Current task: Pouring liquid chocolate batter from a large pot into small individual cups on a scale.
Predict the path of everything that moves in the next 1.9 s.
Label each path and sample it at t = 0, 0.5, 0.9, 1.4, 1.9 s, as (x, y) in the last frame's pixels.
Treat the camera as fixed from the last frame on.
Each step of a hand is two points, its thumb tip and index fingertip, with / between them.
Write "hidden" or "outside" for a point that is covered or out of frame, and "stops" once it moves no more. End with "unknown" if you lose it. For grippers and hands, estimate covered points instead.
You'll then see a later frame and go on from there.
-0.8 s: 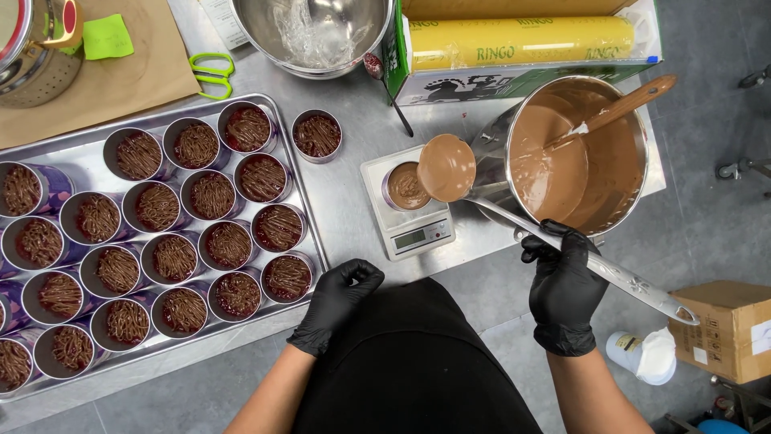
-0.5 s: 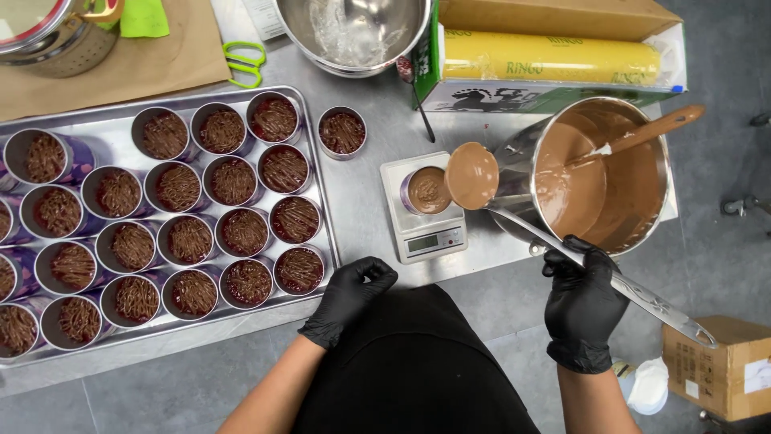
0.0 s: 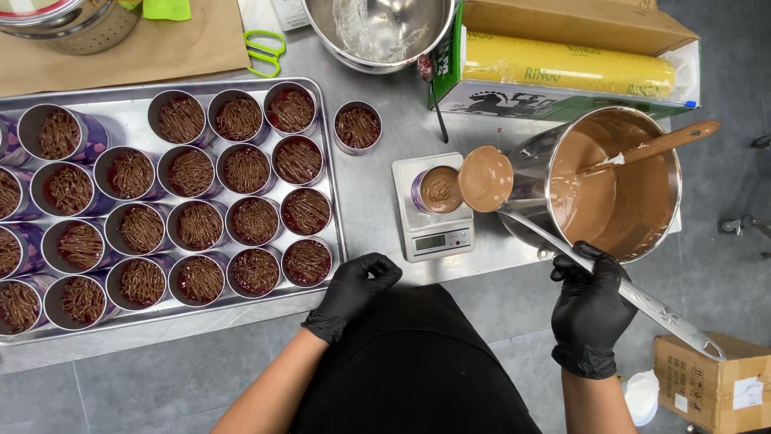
long-handled steel ladle: (553, 240) (550, 241) (558, 239) (560, 236) (602, 240)
right hand: (603, 259)/(585, 247) (598, 258)/(577, 245) (611, 258)/(592, 247) (614, 255)/(592, 244) (675, 276)/(655, 259)

